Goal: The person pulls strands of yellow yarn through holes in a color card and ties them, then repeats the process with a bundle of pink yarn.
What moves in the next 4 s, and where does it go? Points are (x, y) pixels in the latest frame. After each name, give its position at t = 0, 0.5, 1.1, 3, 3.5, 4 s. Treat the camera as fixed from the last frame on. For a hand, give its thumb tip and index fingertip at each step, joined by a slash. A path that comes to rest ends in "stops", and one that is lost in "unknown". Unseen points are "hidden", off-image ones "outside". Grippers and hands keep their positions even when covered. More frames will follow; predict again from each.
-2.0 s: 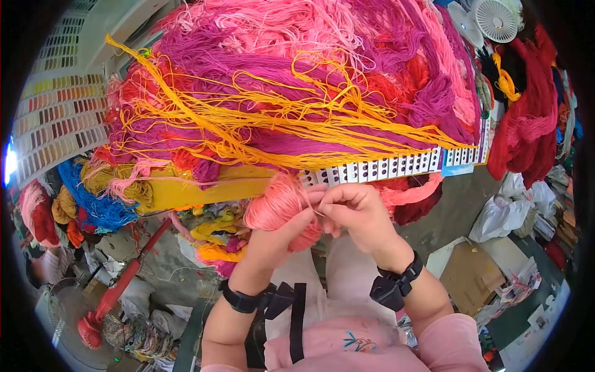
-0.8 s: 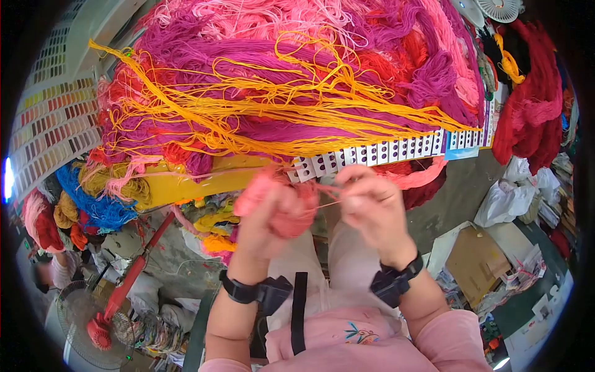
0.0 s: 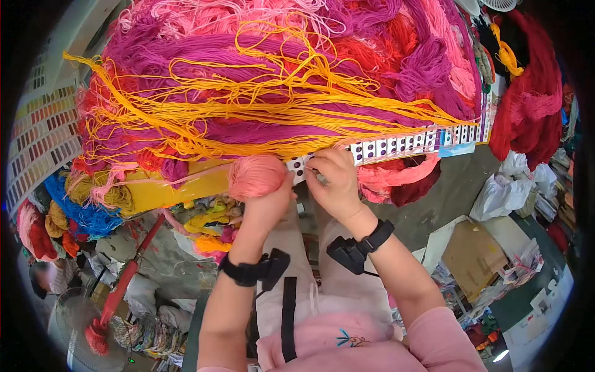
salmon pink yarn bundle: (257, 177) (259, 194) (128, 234) (174, 221) (224, 208) (272, 169)
left hand: (290, 174)/(293, 178) (260, 174)/(269, 168) (91, 221)/(100, 207) (164, 202)/(176, 199) (202, 194)/(212, 197) (306, 167)/(305, 171)
right hand: (313, 171)/(311, 162) (305, 182)/(304, 168) (296, 180)/(299, 154) (514, 145)/(518, 135) unknown

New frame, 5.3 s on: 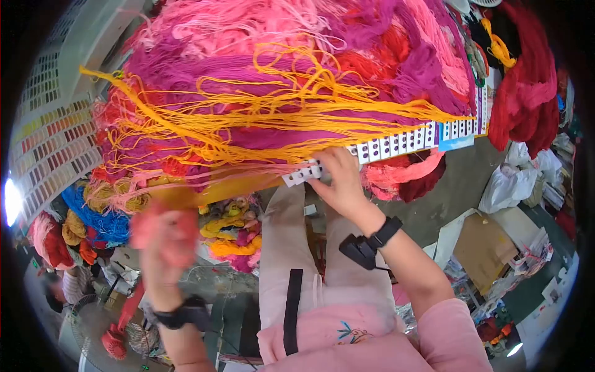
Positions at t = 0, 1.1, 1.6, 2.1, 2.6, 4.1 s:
salmon pink yarn bundle: (167, 232) (231, 191) (271, 192) (237, 200) (297, 172) (289, 191)
left hand: (159, 224)/(168, 212) (236, 177)/(272, 167) (267, 185)/(279, 172) (247, 187)/(257, 183) (324, 166)/(328, 172) (283, 170)/(312, 161)
right hand: (316, 179)/(317, 157) (259, 198)/(254, 195) (335, 188)/(331, 185) (451, 133)/(445, 129) (340, 174)/(341, 160) (316, 187)/(312, 189)

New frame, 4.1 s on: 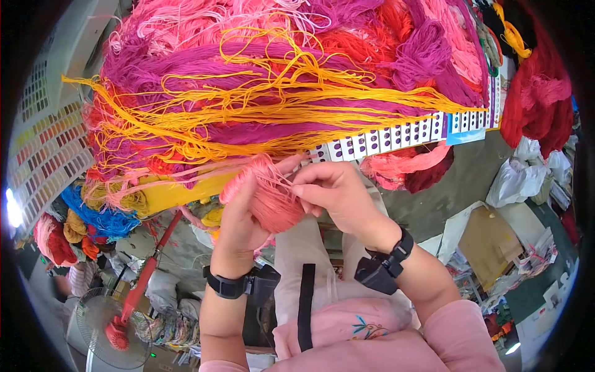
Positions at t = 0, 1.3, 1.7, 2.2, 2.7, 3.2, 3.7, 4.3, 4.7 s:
salmon pink yarn bundle: (267, 195) (165, 223) (294, 162) (296, 163) (240, 186) (263, 204) (290, 188) (257, 192) (247, 195)
left hand: (259, 172)/(295, 159) (139, 208)/(144, 200) (332, 154)/(333, 158) (324, 156)/(331, 164) (240, 165)/(249, 157) (255, 189)/(288, 171) (308, 176)/(327, 166) (213, 178)/(224, 186) (245, 181)/(260, 172)
right hand: (297, 190)/(294, 192) (553, 149)/(551, 142) (350, 153)/(352, 146) (344, 170)/(343, 153) (339, 164)/(340, 143) (332, 177)/(334, 167) (334, 183)/(328, 189) (423, 169)/(419, 170) (484, 135)/(483, 127)

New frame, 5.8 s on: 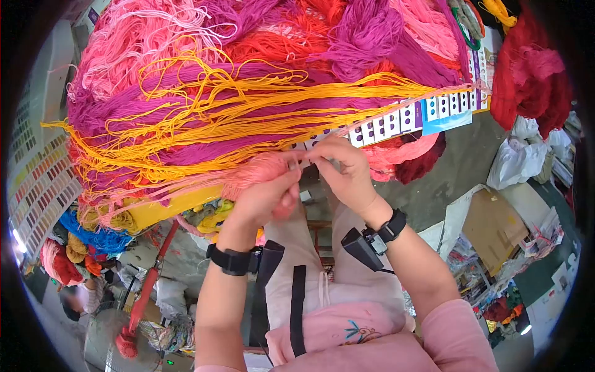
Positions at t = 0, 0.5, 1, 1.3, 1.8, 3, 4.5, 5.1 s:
salmon pink yarn bundle: (263, 175) (136, 243) (231, 210) (235, 204) (249, 207) (270, 168) (253, 206) (257, 199)
left hand: (290, 170)/(297, 163) (110, 233)/(117, 217) (213, 182)/(263, 168) (245, 192)/(276, 183) (254, 184)/(283, 173) (306, 155)/(312, 162) (231, 175)/(280, 161) (265, 183)/(290, 172)
right hand: (312, 165)/(309, 155) (297, 174)/(298, 151) (263, 205)/(259, 207) (281, 199)/(275, 204) (277, 196)/(271, 197) (321, 165)/(320, 152) (280, 198)/(277, 202) (307, 190)/(300, 195)

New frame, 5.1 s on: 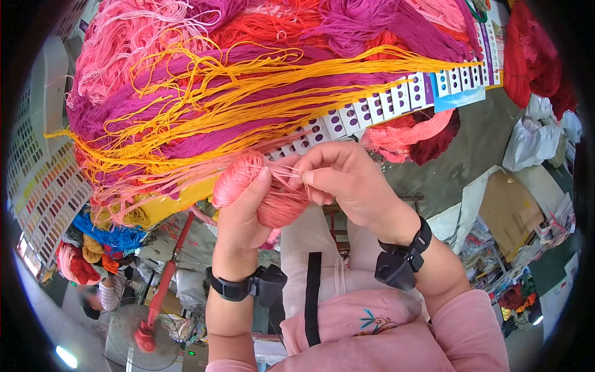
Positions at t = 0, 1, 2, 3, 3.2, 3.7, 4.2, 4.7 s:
salmon pink yarn bundle: (258, 187) (233, 193) (297, 165) (266, 189) (263, 184) (275, 171) (237, 192) (299, 139)
left hand: (265, 169)/(292, 156) (235, 180)/(244, 169) (304, 140)/(312, 120) (244, 154)/(295, 134) (242, 149)/(301, 130) (249, 149)/(272, 154) (241, 176)/(256, 164) (338, 126)/(344, 129)
right hand: (309, 175)/(302, 180) (471, 97)/(466, 88) (348, 143)/(345, 130) (300, 178)/(300, 181) (309, 171)/(304, 177) (367, 149)/(360, 146) (519, 87)/(506, 79) (360, 133)/(359, 118)

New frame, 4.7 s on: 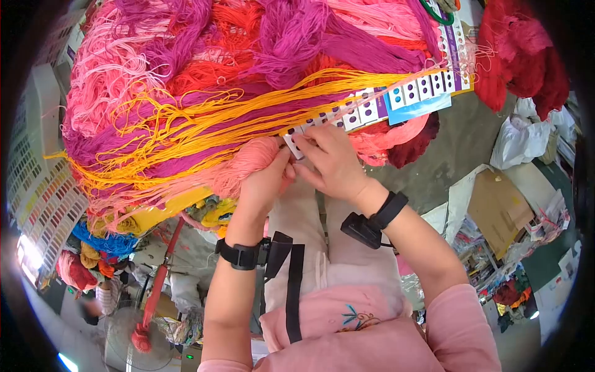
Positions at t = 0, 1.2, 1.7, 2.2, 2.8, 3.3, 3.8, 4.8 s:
salmon pink yarn bundle: (253, 161) (191, 226) (234, 195) (234, 191) (161, 228) (266, 151) (268, 152) (216, 209)
left hand: (287, 147)/(294, 149) (173, 217)/(204, 199) (246, 179)/(273, 165) (255, 172)/(269, 165) (131, 223)/(134, 218) (307, 139)/(312, 137) (300, 140)/(308, 146) (196, 196)/(232, 176)
right hand: (306, 153)/(302, 141) (296, 159)/(295, 140) (275, 183)/(271, 188) (282, 179)/(275, 182) (541, 133)/(541, 118) (326, 129)/(326, 122) (323, 151)/(317, 133) (306, 158)/(307, 138)

